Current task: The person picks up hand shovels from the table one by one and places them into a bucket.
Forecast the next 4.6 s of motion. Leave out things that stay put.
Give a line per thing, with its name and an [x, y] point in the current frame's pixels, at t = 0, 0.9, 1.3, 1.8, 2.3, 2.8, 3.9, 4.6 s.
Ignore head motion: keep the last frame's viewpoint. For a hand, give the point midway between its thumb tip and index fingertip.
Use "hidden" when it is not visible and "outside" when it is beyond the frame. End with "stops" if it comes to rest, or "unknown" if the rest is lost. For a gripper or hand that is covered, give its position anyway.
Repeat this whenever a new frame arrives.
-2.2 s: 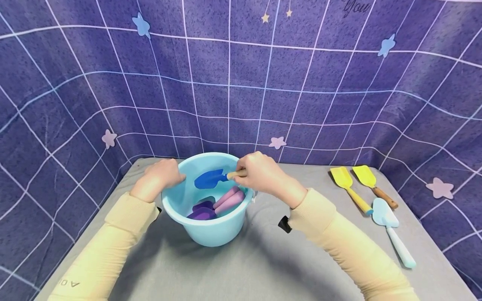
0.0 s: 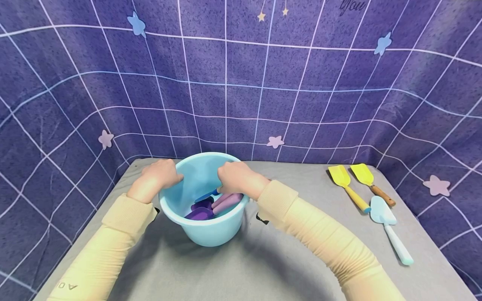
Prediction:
right hand: [217, 187] [224, 187] [230, 182] [254, 176] [281, 174] [306, 178] [353, 203] [375, 222]

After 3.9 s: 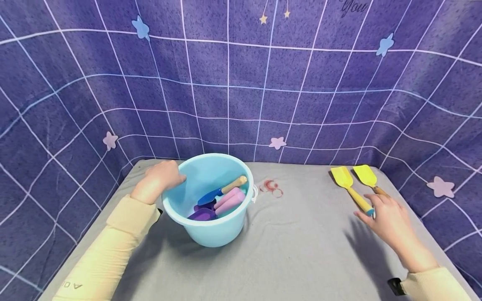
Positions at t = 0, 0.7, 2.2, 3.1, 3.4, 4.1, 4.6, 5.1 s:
light blue shovel: [389, 225] [389, 225] hidden [388, 226] [387, 219] [373, 206] [359, 195] [340, 183]
right hand: [355, 204] [378, 223] unknown

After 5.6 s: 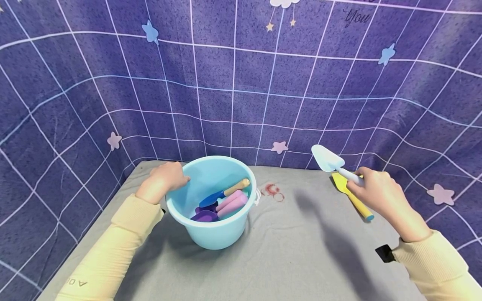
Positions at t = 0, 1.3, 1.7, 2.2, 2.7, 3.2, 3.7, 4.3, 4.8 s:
light blue shovel: [341, 171] [291, 160] [275, 165] [254, 173] [237, 184] [226, 196] [220, 202] [216, 210] [214, 211]
right hand: [349, 181] [300, 167] [283, 169] [263, 174] [243, 183] [230, 192] [222, 199] [217, 205] [214, 207]

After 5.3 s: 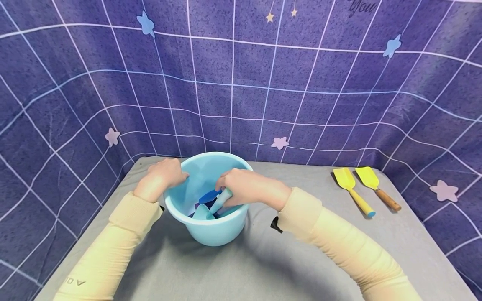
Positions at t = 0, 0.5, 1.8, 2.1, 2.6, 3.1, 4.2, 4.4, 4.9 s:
right hand: [214, 200] [235, 178] [325, 155] [336, 159] [351, 171] [353, 187] [353, 203] [354, 201] [355, 194]

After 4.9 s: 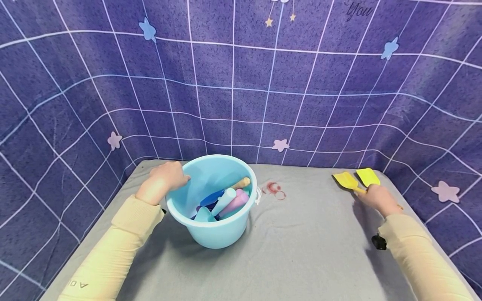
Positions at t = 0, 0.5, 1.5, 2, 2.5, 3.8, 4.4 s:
yellow shovel with blue-tipped yellow handle: [358, 190] [362, 188] [352, 171] [340, 159] [326, 154] [283, 150] [260, 158]
right hand: [356, 196] [360, 192] [354, 178] [343, 165] [331, 159] [292, 156] [269, 161]

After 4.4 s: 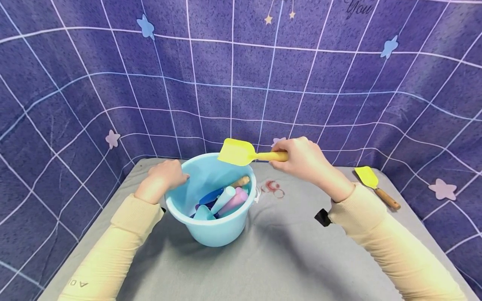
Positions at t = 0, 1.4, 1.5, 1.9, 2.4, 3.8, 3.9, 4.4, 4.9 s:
yellow shovel with blue-tipped yellow handle: [259, 156] [230, 181] [229, 182] [226, 183] [223, 187] [214, 193] stops
right hand: [268, 159] [227, 181] [227, 181] [224, 181] [221, 184] [223, 181] [226, 178] [248, 165] [281, 144]

